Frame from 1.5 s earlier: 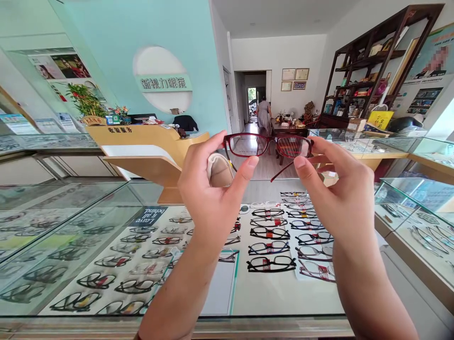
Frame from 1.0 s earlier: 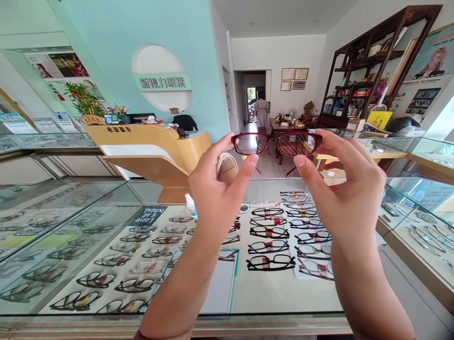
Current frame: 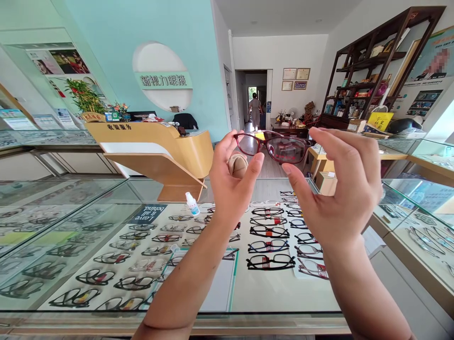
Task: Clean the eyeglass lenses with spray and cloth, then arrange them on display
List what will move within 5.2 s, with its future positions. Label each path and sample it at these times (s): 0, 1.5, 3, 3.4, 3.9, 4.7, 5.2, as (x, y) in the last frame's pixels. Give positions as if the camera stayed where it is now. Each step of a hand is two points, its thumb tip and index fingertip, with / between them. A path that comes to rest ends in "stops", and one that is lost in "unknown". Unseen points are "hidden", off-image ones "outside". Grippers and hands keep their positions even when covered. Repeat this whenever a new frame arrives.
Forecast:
beige cleaning cloth: (238, 165) (227, 172) (226, 170) (226, 165) (226, 160) (221, 169) (222, 171)
left hand: (264, 155)/(241, 131) (268, 163)/(218, 132) (267, 167)/(218, 131) (262, 166)/(223, 128) (253, 155)/(231, 128) (259, 162)/(210, 129) (262, 165)/(211, 128)
right hand: (287, 170)/(303, 128) (298, 161)/(298, 137) (308, 157)/(305, 135) (325, 151)/(313, 137) unknown

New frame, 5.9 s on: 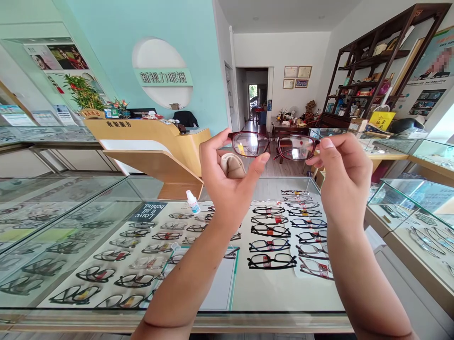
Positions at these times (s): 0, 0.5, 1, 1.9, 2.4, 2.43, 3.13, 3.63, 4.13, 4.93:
dark red eyeglasses: (273, 145) (271, 145) (271, 146) (266, 141) (273, 157) (273, 159) (288, 147) (265, 190) (266, 196) (268, 199)
beige cleaning cloth: (233, 166) (229, 167) (231, 165) (241, 173) (260, 205) (260, 205) (229, 225) outside outside (198, 279)
left hand: (270, 160)/(231, 131) (269, 161)/(223, 124) (267, 163)/(225, 129) (257, 146)/(234, 131) (272, 157)/(275, 168) (273, 157)/(276, 169) (241, 172)/(243, 177) outside outside (208, 277)/(208, 267)
right hand: (323, 140)/(315, 152) (320, 138)/(314, 147) (330, 141)/(314, 144) (323, 141)/(303, 149) (274, 176)/(273, 155) (273, 177)/(273, 156) (280, 172)/(288, 164) (267, 197)/(268, 190) (266, 200)/(267, 195) (266, 206)/(279, 218)

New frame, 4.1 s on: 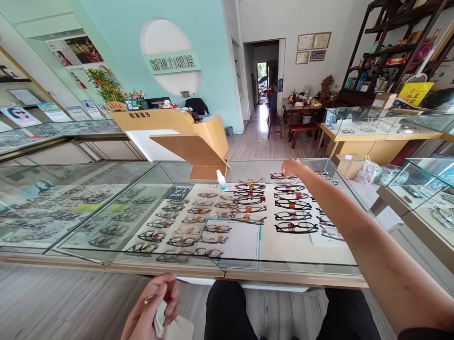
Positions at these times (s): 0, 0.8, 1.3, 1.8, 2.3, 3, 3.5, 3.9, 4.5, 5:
beige cleaning cloth: (172, 323) (236, 235) (201, 233) (242, 216) (201, 233) (278, 190) (284, 188) (280, 186) (290, 189) (289, 186)
thin round-rimmed eyeglasses: (332, 234) (332, 234) (332, 234) (344, 237) (338, 231) (288, 162) (295, 171) (293, 168) (303, 172) (300, 171)
left hand: (173, 278)/(174, 280) (243, 233)/(242, 227) (241, 216)/(242, 215) (245, 216)/(246, 216) (244, 218)/(243, 219) (296, 171)/(286, 173) (301, 181)/(294, 181) (300, 181)/(292, 176) (310, 192)/(303, 186) (307, 188)/(299, 184)
right hand: (284, 178)/(284, 175) (290, 179)/(303, 189) (342, 216)/(345, 223) (360, 242)/(355, 242) (351, 230)/(353, 237) (310, 175)/(309, 180) (302, 182)/(303, 188) (313, 172)/(313, 179) (309, 175)/(327, 164) (322, 179)/(323, 157)

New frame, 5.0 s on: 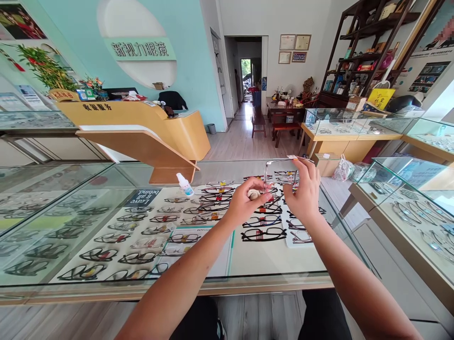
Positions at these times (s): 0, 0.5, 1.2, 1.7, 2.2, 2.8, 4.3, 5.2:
beige cleaning cloth: (253, 194) (240, 185) (256, 199) (216, 193) (213, 195) (209, 196) (240, 207) (251, 192)
thin round-rimmed eyeglasses: (269, 176) (252, 165) (276, 176) (276, 176) (273, 178) (277, 176) (271, 179) (270, 180)
small white spray bottle: (185, 184) (185, 184) (185, 184) (185, 184) (182, 180) (179, 174) (236, 180) (248, 189)
left hand: (273, 195)/(265, 190) (260, 181)/(252, 179) (276, 201)/(269, 191) (199, 161)/(185, 167) unknown
right hand: (289, 184)/(289, 161) (286, 190)/(276, 174) (266, 189)/(264, 190) (271, 184)/(271, 188) (269, 186)/(270, 191) (273, 182)/(273, 187) (268, 186)/(264, 192) (274, 183)/(264, 190)

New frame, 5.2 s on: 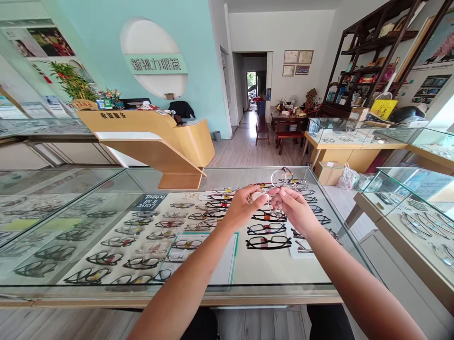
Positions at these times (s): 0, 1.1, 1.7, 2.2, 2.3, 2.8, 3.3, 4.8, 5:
beige cleaning cloth: (258, 198) hidden hidden (195, 174) (220, 185) (260, 206) (264, 212) (270, 219) (269, 220)
small white spray bottle: (255, 195) (192, 178) (196, 184) (201, 187) stops
left hand: (268, 195)/(261, 203) (201, 178)/(197, 183) (206, 186)/(199, 187) (204, 168)/(190, 160) (218, 178)/(206, 163) (269, 195)/(258, 186) (270, 191)/(270, 192) (279, 208)/(279, 206) (280, 208)/(280, 210)
right hand: (280, 191)/(271, 197) (286, 187)/(275, 191) (285, 188)/(274, 191) (290, 185)/(279, 189) (289, 186)/(278, 189) (287, 187)/(277, 189) (285, 189)/(276, 190) (282, 190)/(273, 193) (282, 191)/(272, 194)

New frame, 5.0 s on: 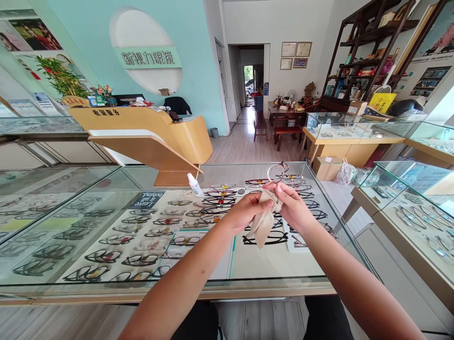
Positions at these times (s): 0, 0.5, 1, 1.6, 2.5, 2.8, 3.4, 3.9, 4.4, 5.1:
beige cleaning cloth: (265, 215) (267, 212) (267, 214) (263, 210) (264, 213) (267, 214) (266, 213) (268, 213) (267, 210) (261, 204)
left hand: (275, 203)/(275, 205) (279, 201)/(278, 191) (269, 192)/(271, 202) (273, 196)/(274, 193) (278, 203)/(278, 197) (269, 193)/(275, 193) (273, 196)/(279, 200) (279, 202)/(279, 199) (274, 199)/(275, 197) (269, 191)/(270, 191)

